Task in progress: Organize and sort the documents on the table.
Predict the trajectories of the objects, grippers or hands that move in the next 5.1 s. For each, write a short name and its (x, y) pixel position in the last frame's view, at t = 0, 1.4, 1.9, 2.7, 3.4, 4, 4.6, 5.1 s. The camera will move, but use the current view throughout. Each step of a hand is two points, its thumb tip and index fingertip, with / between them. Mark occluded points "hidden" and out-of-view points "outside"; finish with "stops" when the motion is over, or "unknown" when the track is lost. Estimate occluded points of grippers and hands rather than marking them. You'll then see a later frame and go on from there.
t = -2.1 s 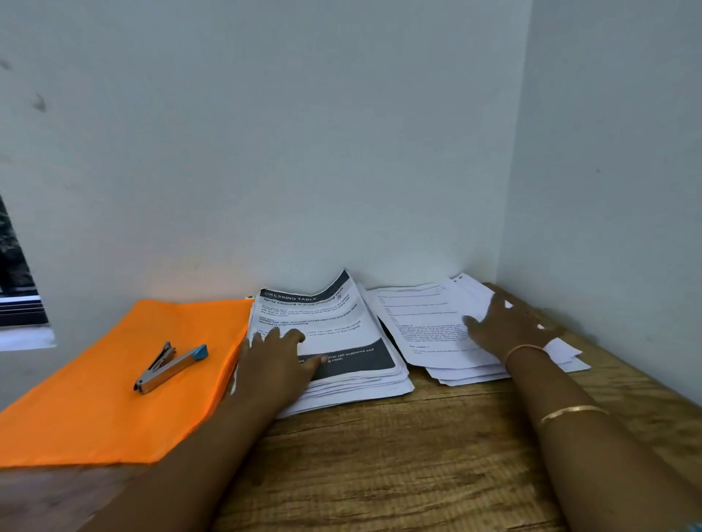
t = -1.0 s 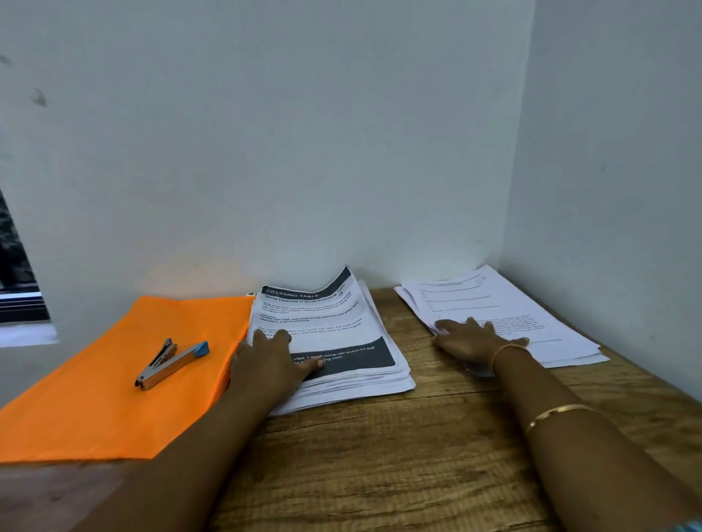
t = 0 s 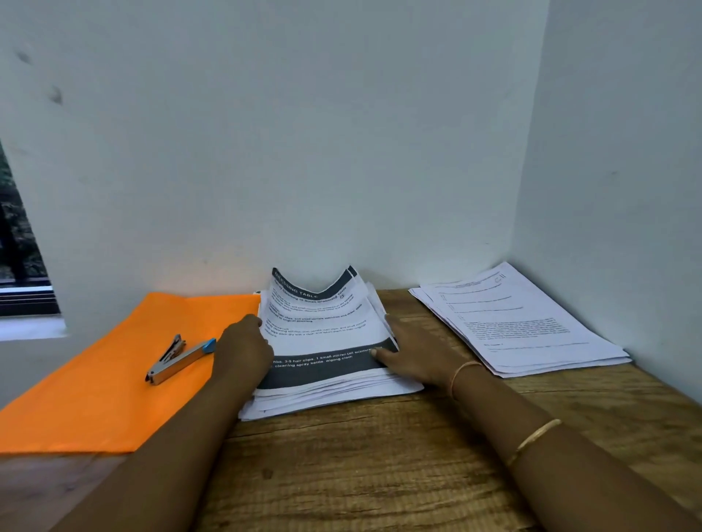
dark-banded Dressing Table sheet: (324, 331) (466, 347) (491, 348) (489, 412) stops
dark-banded Dressing Table sheet: hidden (331, 330) (331, 330) (313, 299) (419, 325) (470, 348) (469, 347) (501, 347)
dark-banded Dressing Table sheet: hidden hidden hidden hidden (323, 331) (323, 331) (320, 328) (320, 281)
left hand: (260, 335)/(254, 315) (303, 337)/(289, 325) (280, 344)/(256, 325) (236, 303)/(237, 292) (299, 321)/(296, 316) (274, 345)/(249, 327) (246, 329)/(243, 328) (240, 305)/(235, 294)
right hand: (367, 349)/(373, 321) (504, 330)/(513, 320) (397, 325)/(427, 306) (387, 289)/(397, 277) (463, 304)/(462, 305) (513, 329)/(516, 326) (498, 329)/(508, 309) (394, 291)/(397, 271)

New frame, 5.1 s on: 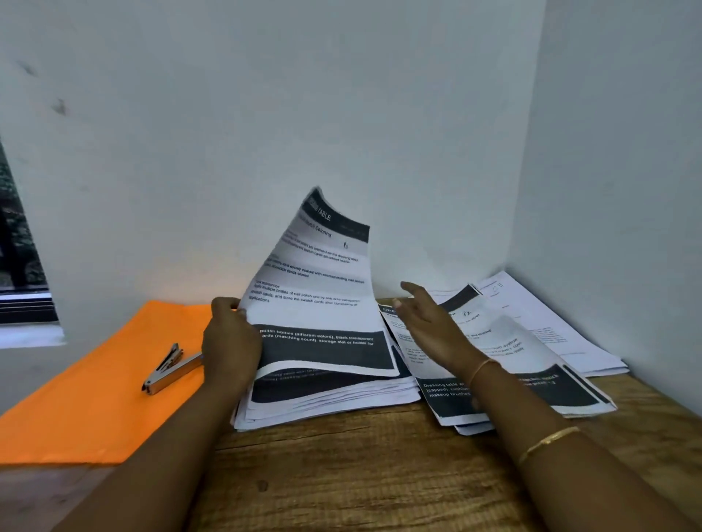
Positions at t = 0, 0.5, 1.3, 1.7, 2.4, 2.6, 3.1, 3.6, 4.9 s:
dark-banded Dressing Table sheet: (318, 291) (381, 320) (463, 355) (470, 360) (472, 361) (482, 384) (482, 384) (482, 384) hidden
dark-banded Dressing Table sheet: hidden (328, 341) (328, 341) (328, 341) (311, 332) (317, 302) (398, 332) (472, 345) (492, 346)
left hand: (239, 313)/(234, 303) (302, 322)/(301, 317) (291, 360)/(263, 333) (277, 350)/(246, 338) (243, 321)/(240, 329) (245, 307)/(249, 311) (314, 324)/(319, 318) (310, 350)/(299, 338) (288, 336)/(267, 309)
right hand: (392, 300)/(395, 280) (442, 334)/(430, 335) (500, 343)/(514, 324) (509, 343)/(529, 324) (479, 335)/(499, 297) (442, 311)/(451, 284) (456, 317)/(444, 310) (515, 344)/(524, 340) (449, 310)/(458, 298)

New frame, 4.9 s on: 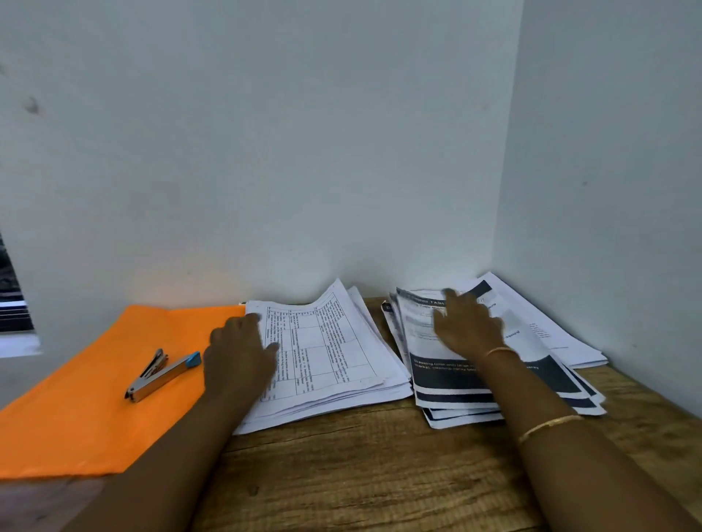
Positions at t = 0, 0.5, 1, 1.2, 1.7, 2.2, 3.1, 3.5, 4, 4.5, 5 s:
dark-banded Dressing Table sheet: (477, 342) (465, 335) (502, 321) (517, 328) (514, 339) (561, 343) stops
worn sheet with printed table: (313, 351) (313, 351) (313, 351) (313, 351) (313, 351) (308, 349) (343, 346) (389, 320) (436, 318) (452, 344) (446, 346)
white sheet of dense text: hidden hidden hidden hidden hidden hidden hidden (318, 360) (318, 360) (323, 356) (312, 336)
left hand: (275, 338)/(254, 312) (420, 411)/(423, 371) (425, 414)/(427, 371) (424, 415)/(427, 379) (406, 397)/(409, 361) (332, 372)/(299, 343) (333, 356)/(308, 331) (298, 360)/(288, 338) (290, 361)/(261, 333) (271, 351)/(254, 334) (242, 321)/(248, 323)
right hand: (436, 308)/(445, 296) (494, 335)/(517, 317) (541, 315)/(549, 304) (551, 319)/(553, 305) (507, 321)/(499, 293) (358, 338)/(360, 328) (396, 333)/(380, 311) (440, 306)/(438, 309) (489, 307)/(492, 305) (499, 324)/(501, 323) (485, 312)/(497, 299)

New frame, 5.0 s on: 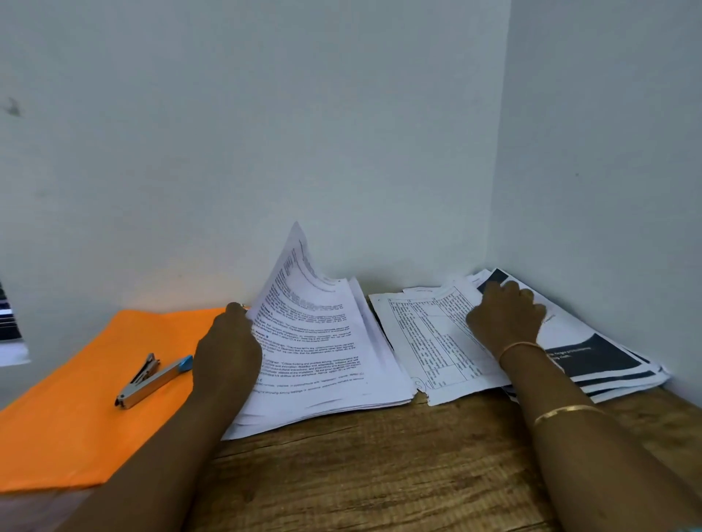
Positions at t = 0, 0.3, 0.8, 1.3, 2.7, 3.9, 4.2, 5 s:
worn sheet with printed table: (444, 342) (487, 335) (487, 335) (487, 335) hidden hidden hidden hidden
white sheet of dense text: (307, 335) (314, 313) (350, 330) (456, 334) (467, 347) (467, 347) (467, 347) hidden
white sheet with printed questions: hidden hidden hidden (326, 356) (309, 333) (421, 268) (456, 331) (449, 331)
left hand: (236, 323)/(242, 325) (243, 324)/(245, 321) (281, 330)/(283, 313) (297, 356)/(276, 337) (236, 331)/(233, 328) (284, 342)/(279, 333) (282, 353)/(264, 339) (283, 359)/(256, 339)
right hand: (482, 307)/(493, 294) (392, 296)/(400, 298) (397, 309)/(392, 322) (500, 305)/(502, 305) (392, 300)/(398, 280) (493, 304)/(487, 307) (510, 322)/(522, 324) (482, 319)/(486, 296)

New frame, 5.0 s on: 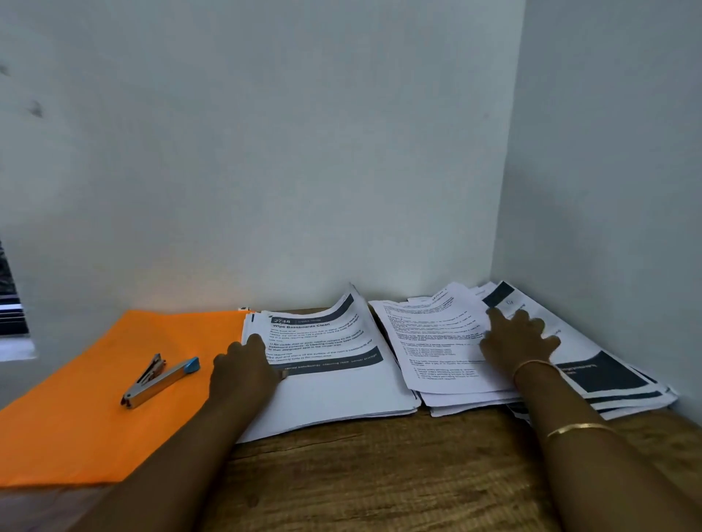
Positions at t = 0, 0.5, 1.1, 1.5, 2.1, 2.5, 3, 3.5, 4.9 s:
white sheet with printed questions: (455, 342) (473, 345) stops
half-printed sheet numbered 2748: (327, 362) (327, 362) (327, 362) (327, 363) (321, 364) (319, 364) (317, 364) (306, 353) (429, 351)
left hand: (288, 365)/(262, 344) (288, 359)/(266, 340) (289, 357)/(270, 343) (291, 359)/(271, 341) (291, 360)/(273, 346) (290, 360)/(271, 347) (278, 353)/(268, 332) (242, 340)/(238, 341) (279, 364)/(248, 342)
right hand: (488, 332)/(491, 309) (377, 336)/(388, 326) (375, 348)/(388, 342) (369, 353)/(382, 349) (346, 369)/(353, 334) (350, 365)/(355, 331) (348, 366)/(350, 332) (352, 361)/(357, 321) (461, 321)/(470, 333)

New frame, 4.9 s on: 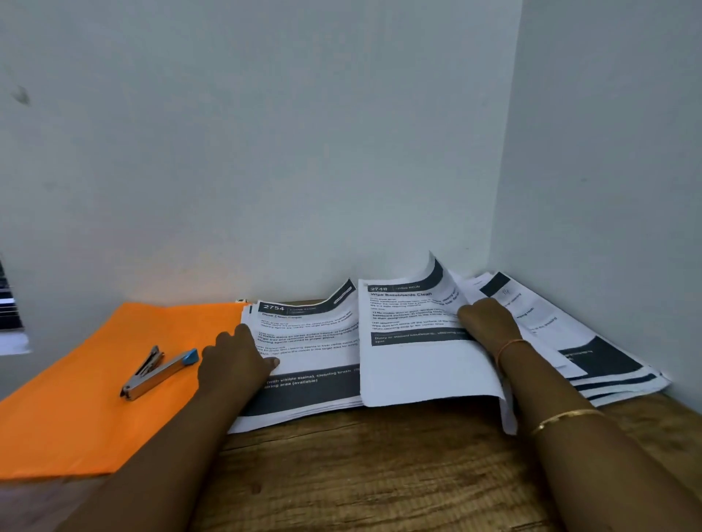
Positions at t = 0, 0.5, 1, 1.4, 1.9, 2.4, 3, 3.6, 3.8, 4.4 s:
half-printed sheet numbered 2748: (428, 340) (426, 351) (472, 353) (489, 377) (480, 376) (486, 391) (573, 438) (423, 456) stops
dark-banded sheet numbered 2754: (307, 353) (307, 353) (308, 352) (299, 336) (298, 278) (361, 317) (441, 382) (453, 376) (449, 375) (443, 377)
left hand: (278, 355)/(246, 334) (268, 358)/(235, 349) (248, 351)/(233, 351) (232, 332)/(230, 327) (232, 303)/(224, 287) (289, 319)/(287, 307) (372, 355)/(375, 335) (283, 354)/(268, 345) (272, 353)/(263, 343) (260, 344)/(259, 333)
right hand: (459, 310)/(468, 322) (459, 319)/(465, 323) (512, 327)/(516, 333) (512, 345)/(511, 341) (499, 347)/(497, 320) (502, 341)/(492, 324) (498, 351)/(494, 343) (489, 341)/(508, 322) (494, 345)/(500, 321) (474, 346)/(493, 301)

